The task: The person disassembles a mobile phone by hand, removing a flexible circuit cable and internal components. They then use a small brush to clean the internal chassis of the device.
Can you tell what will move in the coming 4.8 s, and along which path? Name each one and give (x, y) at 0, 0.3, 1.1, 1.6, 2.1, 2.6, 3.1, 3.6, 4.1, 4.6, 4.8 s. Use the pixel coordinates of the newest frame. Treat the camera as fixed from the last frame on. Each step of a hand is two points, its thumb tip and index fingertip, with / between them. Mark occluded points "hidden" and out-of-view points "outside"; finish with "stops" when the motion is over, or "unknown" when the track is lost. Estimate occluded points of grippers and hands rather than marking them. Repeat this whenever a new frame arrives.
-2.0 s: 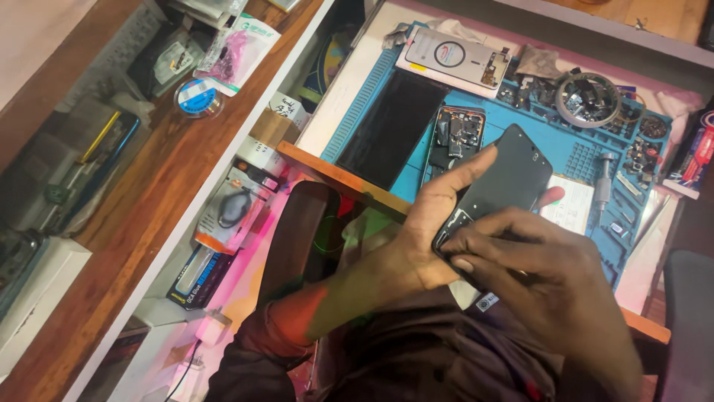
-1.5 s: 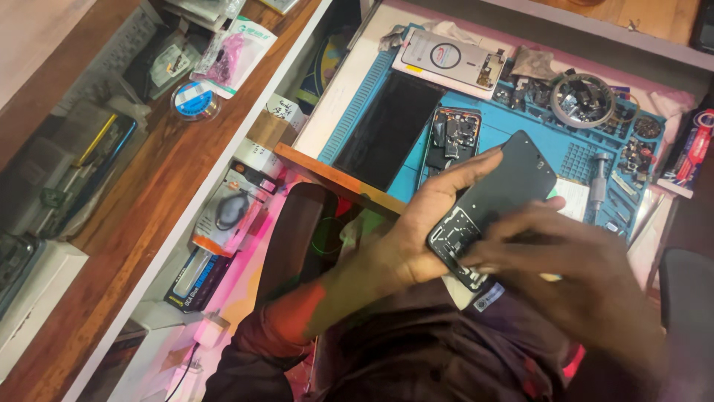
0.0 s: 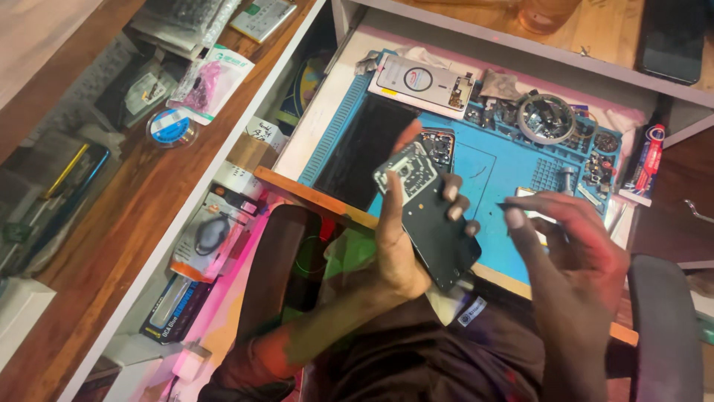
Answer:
black phone chassis plate with silver end: (428, 216) (441, 232) (446, 243) (437, 246) (449, 200) (450, 197) (447, 194) (450, 193) (455, 195) (445, 262) (452, 267)
small dark scraping tool: (509, 207) (459, 185) (461, 175) (442, 194) hidden hidden hidden hidden hidden hidden hidden
left hand: (382, 177)/(413, 139) (375, 193)/(442, 151) (387, 203)/(454, 153) (389, 206)/(452, 158) (393, 210)/(453, 167) (395, 207)/(454, 165) (397, 204)/(453, 165) (401, 203)/(454, 168) (402, 204)/(457, 168) (405, 198)/(467, 166) (406, 196)/(472, 167)
right hand: (511, 218)/(516, 203) (460, 202)/(471, 180) (462, 186)/(476, 166) (448, 197)/(459, 187) (431, 214)/(446, 202) (429, 215)/(442, 201) (426, 217)/(436, 201) (421, 215)/(430, 196) (428, 211)/(441, 194) (438, 211)/(445, 193) (438, 222)/(443, 202)

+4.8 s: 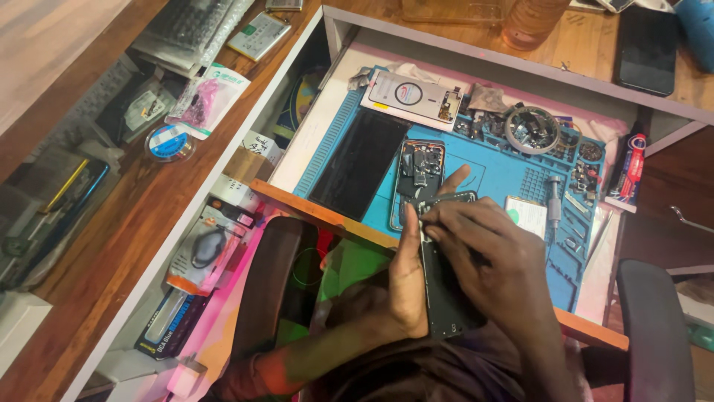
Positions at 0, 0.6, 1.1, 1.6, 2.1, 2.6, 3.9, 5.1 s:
black phone chassis plate with silver end: (446, 270) (447, 269) (445, 266) (446, 263) (449, 266) (450, 268) (447, 266) (432, 241)
left hand: (401, 202)/(464, 174) (412, 196)/(479, 176) (416, 192)/(479, 181) (412, 189)/(474, 179) (418, 192)/(485, 172) (420, 195)/(484, 175) (420, 190)/(480, 179) (404, 171)/(462, 163)
right hand: (432, 226)/(436, 207) (444, 223)/(447, 203) (443, 217)/(447, 199) (448, 221)/(453, 200) (454, 205)/(464, 186) (451, 206)/(461, 190) (444, 225)/(444, 206) (420, 255)/(417, 238)

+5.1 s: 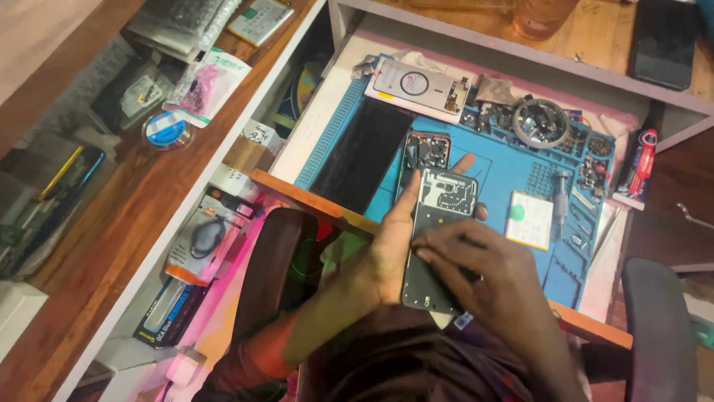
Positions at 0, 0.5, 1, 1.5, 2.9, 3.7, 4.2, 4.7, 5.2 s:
black phone chassis plate with silver end: (438, 236) (431, 219) (426, 213) (421, 206) (440, 234) (433, 226) (435, 225) (447, 246) (468, 216)
left hand: (411, 163)/(472, 156) (397, 158)/(452, 148) (387, 152)/(443, 144) (385, 152)/(435, 141) (414, 165)/(475, 159) (398, 158)/(455, 143) (399, 161)/(453, 147) (433, 177)/(485, 175) (433, 179)/(485, 175)
right hand: (426, 249)/(423, 232) (416, 255)/(416, 237) (414, 257)/(411, 237) (414, 274)/(406, 251) (447, 168)/(454, 150) (418, 228)/(414, 209) (423, 268)/(415, 251) (486, 235)/(475, 226) (530, 188)/(527, 179)

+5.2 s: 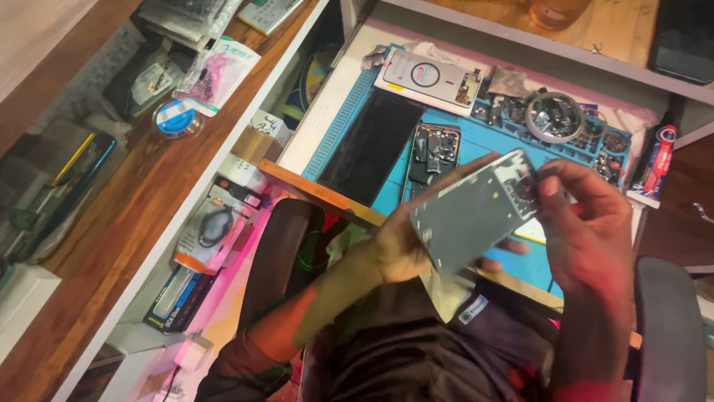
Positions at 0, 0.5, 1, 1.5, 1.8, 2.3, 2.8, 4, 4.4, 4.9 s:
black phone chassis plate with silver end: (476, 212) (486, 206) (473, 206) (477, 204) (476, 204) (481, 198) (476, 196) (485, 237) (489, 239) (480, 237)
small dark scraping tool: hidden (562, 171) (504, 181) (446, 192) (445, 194) hidden hidden hidden hidden hidden
left hand: (441, 174)/(495, 170) (497, 272)/(421, 136) (490, 249)/(435, 140) (490, 254)/(447, 148) (490, 252)/(447, 153) (468, 231)/(457, 170) (467, 228)/(450, 176) (486, 275)/(471, 195) (486, 275)/(474, 193) (481, 274)/(466, 193)
right hand: (543, 184)/(540, 175) (561, 185)/(561, 175) (491, 199)/(503, 178) (452, 209)/(464, 187) (449, 210)/(459, 189) (433, 214)/(445, 195) (430, 216)/(442, 198) (456, 213)/(462, 192) (458, 214)/(463, 196) (451, 214)/(454, 193)

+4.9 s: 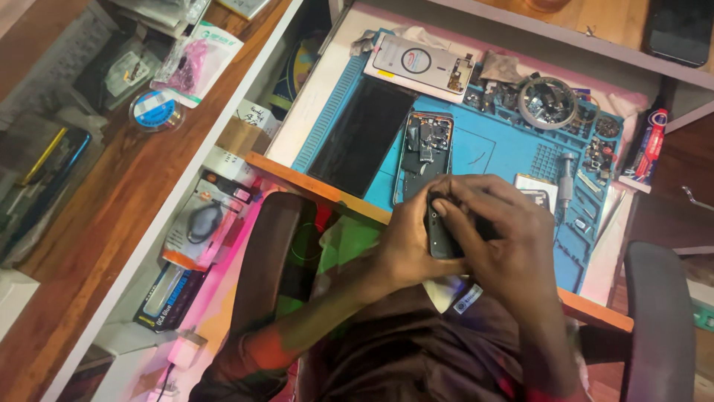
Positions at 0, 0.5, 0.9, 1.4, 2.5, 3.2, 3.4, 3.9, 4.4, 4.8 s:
black phone chassis plate with silver end: (474, 227) (473, 218) (472, 226) (471, 234) (485, 240) (469, 246) (465, 246) stops
small dark scraping tool: hidden (449, 189) (464, 190) hidden hidden hidden hidden hidden hidden hidden
left hand: (476, 264)/(459, 183) (476, 258)/(461, 178) (488, 273)/(477, 161) (494, 280)/(486, 163) (493, 278)/(485, 191) (491, 285)/(484, 198) stops
right hand: (444, 204)/(447, 183) (457, 199)/(456, 179) (474, 204)/(483, 181) (464, 206)/(474, 187) (458, 213)/(476, 192) (459, 219)/(469, 198) (460, 219)/(473, 198) (460, 220)/(471, 198) (464, 226)/(468, 205) (462, 220)/(475, 197)

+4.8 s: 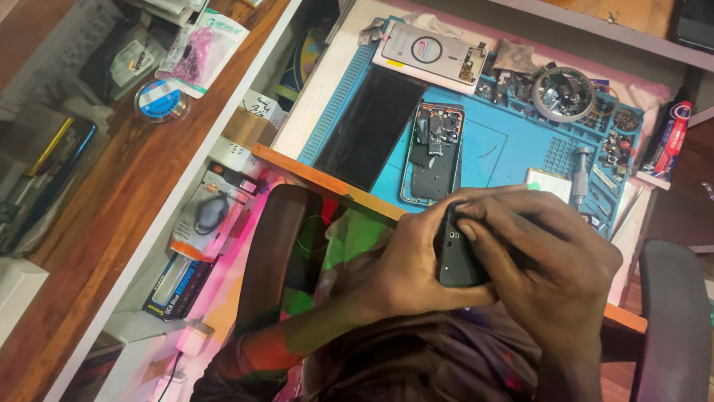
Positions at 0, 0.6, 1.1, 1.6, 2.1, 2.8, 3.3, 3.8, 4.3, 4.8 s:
black phone chassis plate with silver end: (471, 251) (474, 257) (472, 258) (503, 243) (504, 240) (502, 228) (502, 232) (504, 232) (403, 144) (369, 173)
left hand: (496, 294)/(490, 202) (497, 301)/(493, 208) (501, 301)/(498, 204) (503, 296)/(499, 181) (505, 285)/(498, 188) (499, 285)/(500, 191) (502, 283)/(496, 195) (502, 283)/(504, 188) (393, 148)/(365, 89) (337, 134)/(363, 100)
right hand: (469, 222)/(484, 199) (473, 229)/(480, 205) (475, 231)/(480, 209) (472, 226)/(486, 201) (467, 223)/(484, 201) (463, 224)/(482, 210) (464, 225)/(481, 211) (469, 224)/(481, 206) outside (618, 177)/(617, 176)

